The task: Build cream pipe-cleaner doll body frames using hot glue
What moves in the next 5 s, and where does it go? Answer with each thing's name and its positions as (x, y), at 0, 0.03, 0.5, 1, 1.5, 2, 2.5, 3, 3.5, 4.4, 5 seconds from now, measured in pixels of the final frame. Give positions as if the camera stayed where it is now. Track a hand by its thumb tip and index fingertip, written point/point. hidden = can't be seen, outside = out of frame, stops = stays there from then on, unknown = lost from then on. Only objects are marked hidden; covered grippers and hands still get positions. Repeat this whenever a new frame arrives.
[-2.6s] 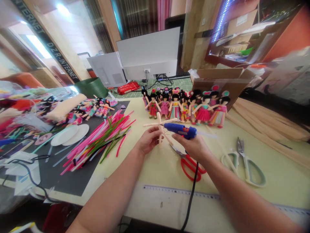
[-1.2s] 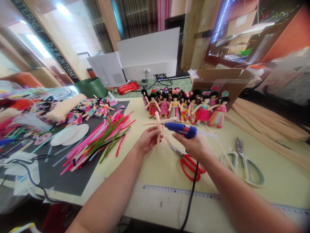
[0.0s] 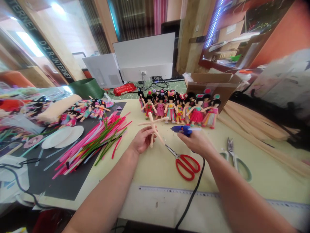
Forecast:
cream pipe-cleaner doll frame: (153, 127) (153, 127) (155, 128) (155, 128) (157, 130) (159, 132) (160, 132) stops
blue hot glue gun: (183, 130) (184, 130) (188, 134) stops
single cream pipe cleaner: (213, 146) (213, 146) (224, 164) (194, 154) (155, 140) (159, 138) (160, 137) stops
left hand: (155, 129)/(156, 128) (155, 129)/(156, 128) (157, 131)/(158, 129) (157, 131)/(157, 130) (158, 135)/(157, 133) (160, 136)/(160, 136) (161, 137)/(161, 137) (161, 137)/(162, 137) (161, 133)/(163, 139) (161, 131)/(160, 135) (160, 131)/(161, 136)
right hand: (178, 133)/(179, 137) (179, 133)/(180, 138) (204, 139)/(204, 136) unknown

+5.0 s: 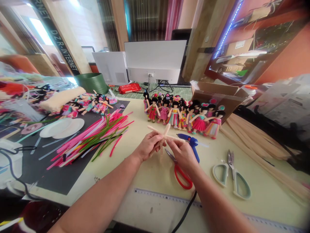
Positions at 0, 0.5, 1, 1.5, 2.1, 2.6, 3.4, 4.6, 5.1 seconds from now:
left hand: (163, 135)/(163, 139) (165, 136)/(164, 140) (163, 134)/(162, 139) (162, 134)/(162, 138) (162, 134)/(162, 140) (162, 136)/(163, 141) (163, 137)/(167, 143) (166, 136)/(165, 139) (171, 141)/(165, 137)
right hand: (168, 139)/(167, 148) (168, 139)/(170, 144) (167, 140)/(167, 145) (169, 139)/(169, 144) (168, 139)/(166, 143) (168, 138)/(164, 141) (169, 139)/(166, 140) (171, 137)/(170, 139) (171, 137)/(171, 139)

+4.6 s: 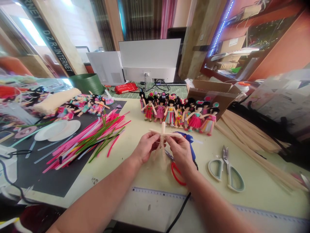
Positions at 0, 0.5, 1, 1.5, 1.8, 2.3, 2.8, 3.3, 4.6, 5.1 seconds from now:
left hand: (162, 134)/(161, 137) (167, 139)/(161, 135) (163, 138)/(159, 138) (162, 138)/(160, 138) (164, 139)/(163, 140) (166, 138)/(164, 138) (166, 139)/(165, 138) (165, 136)/(164, 139) (166, 139)/(159, 141) (167, 137)/(164, 141)

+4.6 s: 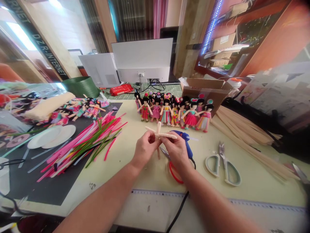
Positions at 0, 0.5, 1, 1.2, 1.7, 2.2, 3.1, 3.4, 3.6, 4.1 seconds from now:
single cream pipe cleaner: hidden hidden hidden hidden hidden (179, 176) (182, 175) (186, 185) (188, 187) (190, 185)
left hand: (162, 139)/(156, 141) (163, 137)/(161, 141) (162, 137)/(164, 140) (162, 137)/(164, 140) (163, 137)/(165, 139) (162, 137)/(163, 140) (161, 136)/(161, 139) (165, 140)/(161, 138) stops

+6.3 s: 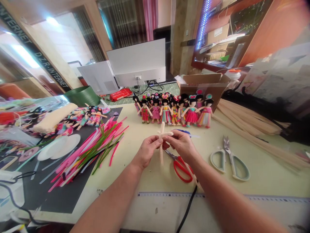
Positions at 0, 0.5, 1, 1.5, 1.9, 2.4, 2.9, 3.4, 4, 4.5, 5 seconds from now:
single cream pipe cleaner: (190, 171) (189, 169) (177, 167) (181, 164) (183, 163) (179, 164) (186, 163) (179, 163) (178, 163) (183, 163) (178, 160)
left hand: (164, 138)/(167, 140) (162, 137)/(167, 140) (163, 138)/(166, 141) (163, 137)/(164, 140) (161, 138)/(165, 144) (166, 142)/(165, 139) (163, 138)/(165, 142) (163, 138)/(167, 140) (167, 141)/(162, 145) (164, 140)/(162, 143) (165, 141)/(168, 146)

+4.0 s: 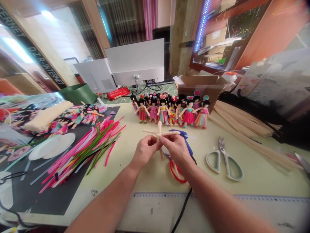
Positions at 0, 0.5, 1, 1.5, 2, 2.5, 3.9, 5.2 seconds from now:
single cream pipe cleaner: (174, 164) (179, 163) (174, 161) (176, 159) (171, 155) (174, 161) (175, 160) (173, 158)

